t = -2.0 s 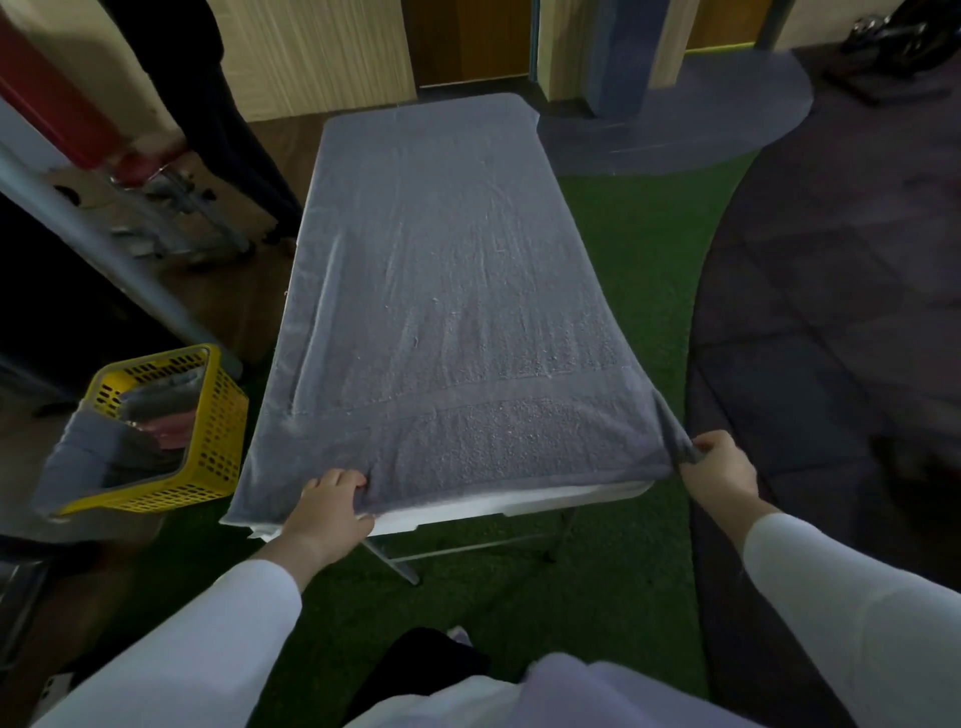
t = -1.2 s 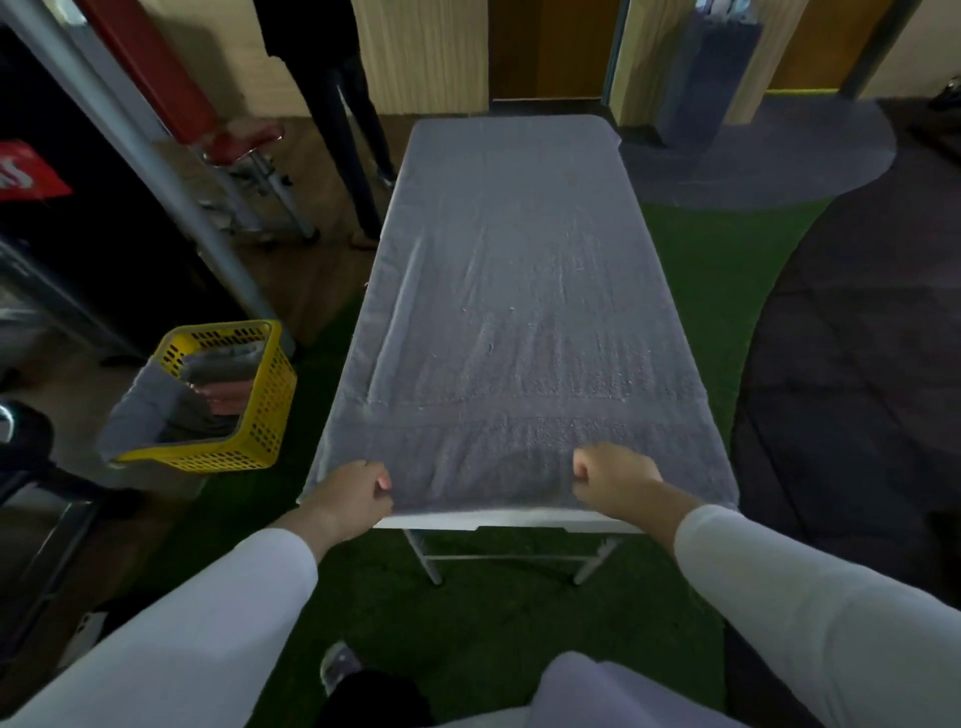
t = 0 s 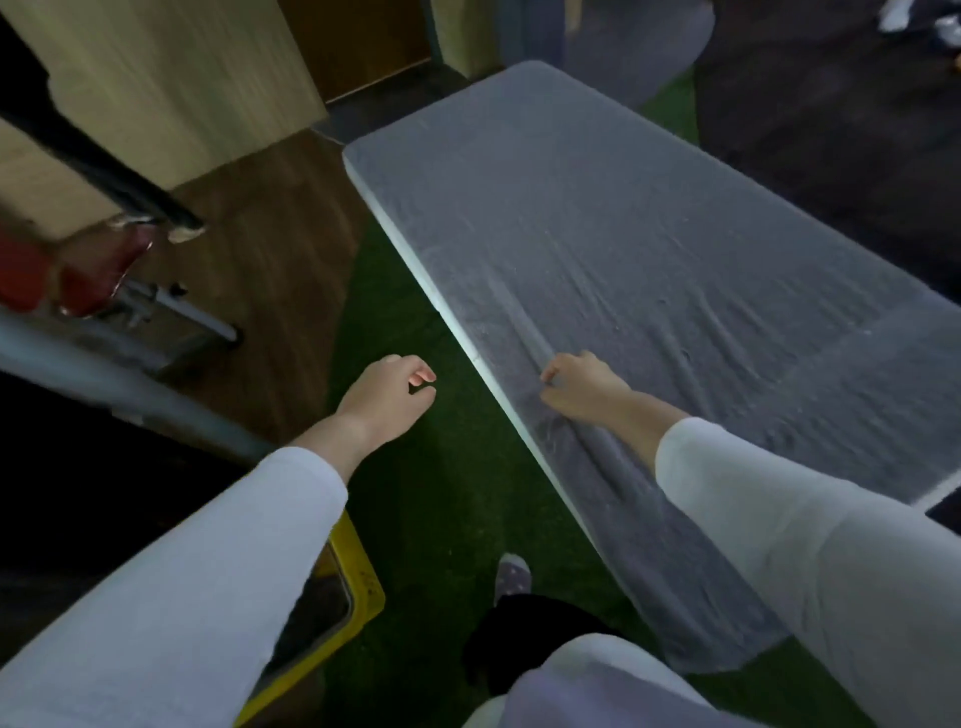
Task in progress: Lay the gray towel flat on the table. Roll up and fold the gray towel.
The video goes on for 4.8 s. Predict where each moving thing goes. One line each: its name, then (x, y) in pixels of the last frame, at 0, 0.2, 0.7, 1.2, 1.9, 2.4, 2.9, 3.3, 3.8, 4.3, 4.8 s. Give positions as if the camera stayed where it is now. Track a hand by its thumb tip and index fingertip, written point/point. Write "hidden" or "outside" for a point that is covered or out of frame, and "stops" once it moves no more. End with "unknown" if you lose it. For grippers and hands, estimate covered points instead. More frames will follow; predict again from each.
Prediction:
large gray towel: (638, 300) (638, 300) (638, 300) (631, 299) (629, 303) (629, 299) (624, 298) (625, 300) (619, 296) (624, 309) (611, 297)
left hand: (431, 386)/(430, 376) (411, 324)/(413, 320) (385, 219)/(396, 221) (377, 199)/(393, 194) (366, 208)/(372, 208) (349, 173)/(373, 164) (339, 172)/(362, 167) (357, 169)/(367, 163) (356, 173)/(368, 169) (418, 232)/(442, 229) (448, 291)/(477, 286)
right hand: (545, 389)/(544, 377) (511, 335)/(513, 328) (476, 258)/(485, 254) (422, 270)/(452, 253) (413, 278)/(426, 275) (418, 276)/(437, 264) (409, 269)/(435, 249) (409, 270)/(435, 250) (404, 265)/(431, 252) (490, 362)/(513, 341) (514, 388)/(544, 372)

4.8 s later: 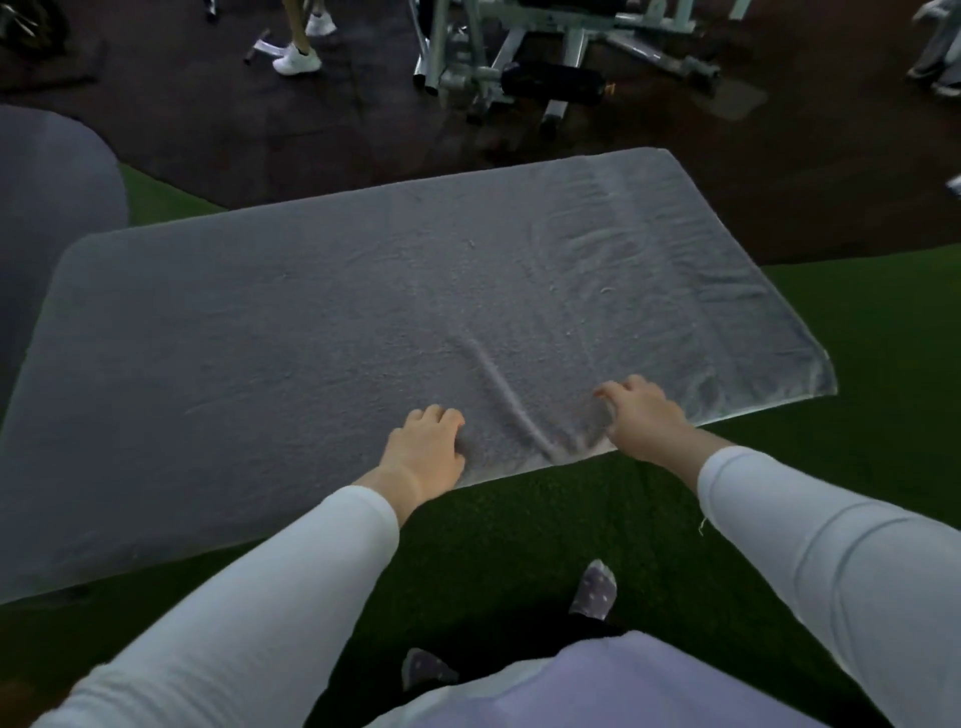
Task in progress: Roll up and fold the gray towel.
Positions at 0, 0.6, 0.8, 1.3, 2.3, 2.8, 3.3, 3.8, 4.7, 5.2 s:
large gray towel: (413, 342) (438, 327) (446, 325) (475, 320) (479, 285) stops
left hand: (463, 454)/(466, 421) (521, 443)/(519, 412) (550, 443)/(554, 404) (614, 418)/(618, 389) (723, 328)/(722, 309) (888, 289)/(886, 274) outside outside (768, 156)/(750, 156) (799, 200)/(775, 206)
right hand: (612, 423)/(596, 391) (705, 411)/(674, 383) (728, 416)/(692, 396) (793, 396)/(756, 370) (818, 347)/(804, 333) outside outside outside (775, 114)/(755, 119) (759, 164)/(745, 175)

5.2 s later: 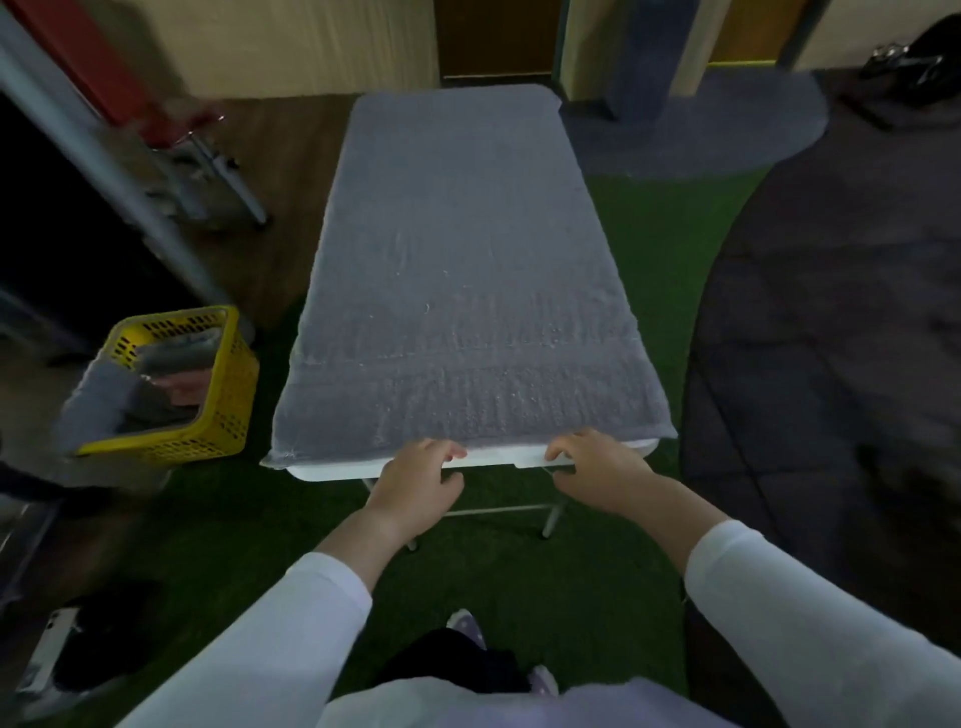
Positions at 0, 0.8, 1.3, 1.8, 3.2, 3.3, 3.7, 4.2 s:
large gray towel: (463, 270) (446, 250) (457, 240) (497, 228) (481, 227) (459, 229) (400, 238) (368, 235)
left hand: (463, 470)/(468, 448) (440, 458)/(442, 429) (436, 430)/(430, 438) (530, 450)/(540, 417) (366, 456)/(367, 429) (336, 450)/(341, 428) (293, 424)/(285, 437) (351, 440)/(364, 422)
right hand: (554, 471)/(543, 453) (569, 458)/(553, 429) (565, 433)/(564, 441) (573, 429)/(567, 422) (512, 456)/(495, 422) (503, 450)/(494, 424) (490, 458)/(495, 423) (490, 444)/(494, 423)

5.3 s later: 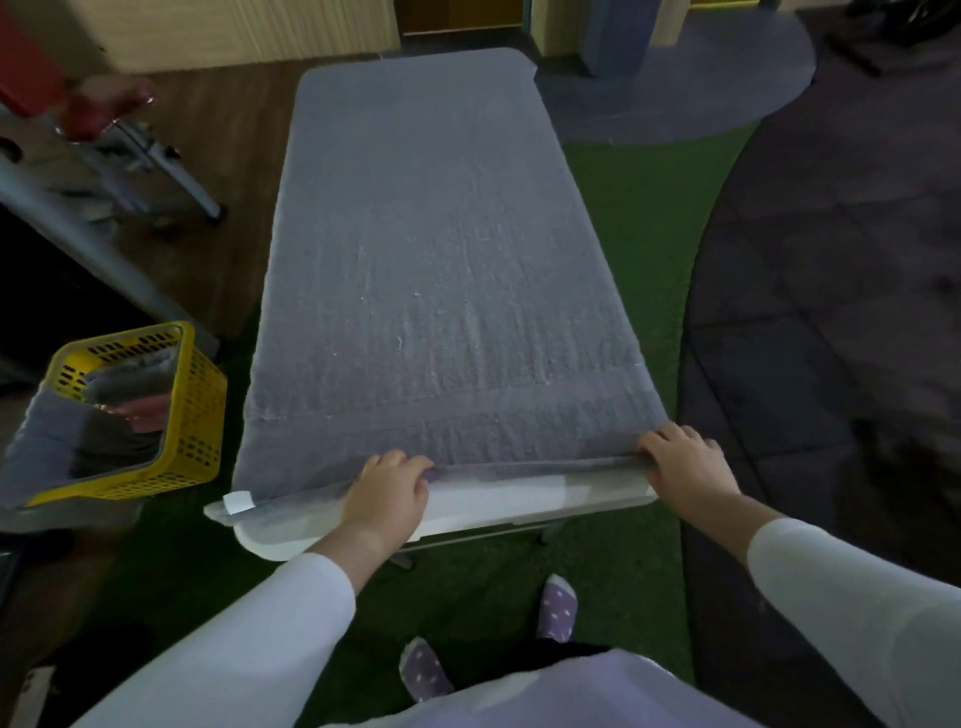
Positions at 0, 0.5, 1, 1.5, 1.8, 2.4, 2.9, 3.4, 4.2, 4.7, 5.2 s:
large gray towel: (435, 270) (449, 267) (455, 268) (442, 264) (432, 270) (399, 289) (396, 291) (409, 280) (430, 255) (437, 241) (433, 225)
left hand: (422, 472)/(432, 456) (418, 476)/(427, 456) (417, 479)/(425, 455) (407, 487)/(420, 450) (330, 492)/(350, 459) (214, 496)/(222, 482) (200, 502)/(187, 494) (324, 503)/(337, 472) (326, 473)/(327, 452) (337, 453)/(328, 428) (323, 420)/(319, 411)
right hand: (650, 463)/(636, 452) (685, 445)/(659, 431) (696, 442)/(678, 445) (594, 435)/(580, 424) (502, 491)/(474, 460) (488, 498)/(476, 457) (488, 509)/(475, 457) (603, 464)/(597, 437) (599, 434)/(596, 416) (607, 432)/(600, 409) (594, 379)/(591, 370)

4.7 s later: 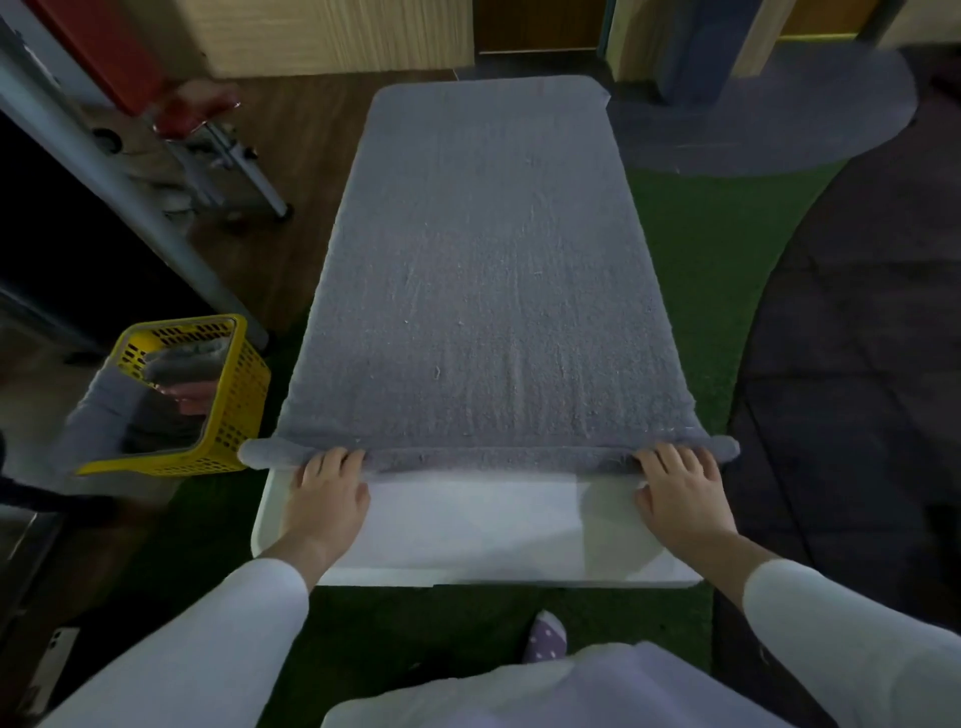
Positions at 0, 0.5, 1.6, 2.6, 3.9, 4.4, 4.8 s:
large gray towel: (491, 275) (488, 258) (480, 238) (479, 237) (472, 239) (472, 255) (475, 251)
left hand: (362, 480)/(357, 453) (353, 444)/(350, 434) (347, 388)/(351, 382) (365, 399)/(370, 369) (363, 372)/(366, 374) (369, 401)/(361, 403) (374, 398)/(373, 373)
right hand: (650, 499)/(645, 473) (642, 440)/(639, 429) (633, 385)/(630, 378) (613, 392)/(614, 368) (632, 377)/(623, 359) (612, 409)/(623, 411) (600, 400)/(604, 374)

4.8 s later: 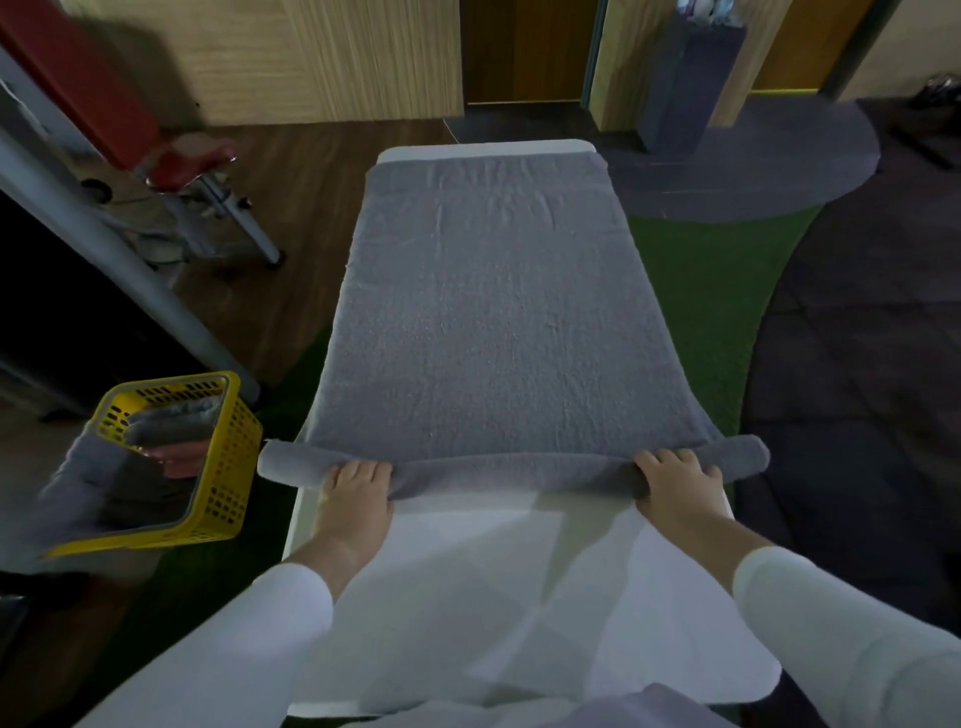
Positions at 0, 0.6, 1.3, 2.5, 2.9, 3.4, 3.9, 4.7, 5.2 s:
large gray towel: (499, 333) (498, 339) (498, 351) (501, 364) (501, 385) (502, 383) (497, 385) (500, 403) (493, 421)
left hand: (393, 493)/(391, 463) (403, 497)/(392, 461) (400, 500)/(398, 460) (396, 459)/(391, 438) (399, 507)/(385, 493) (401, 490)/(392, 446) (408, 476)/(388, 439) (383, 469)/(371, 440) (367, 463)/(361, 438)
right hand: (637, 491)/(637, 460) (640, 500)/(637, 463) (631, 505)/(634, 458) (641, 452)/(644, 428) (641, 507)/(637, 486) (626, 491)/(626, 450) (620, 456)/(630, 427) (615, 458)/(627, 432) (629, 433)/(635, 412)

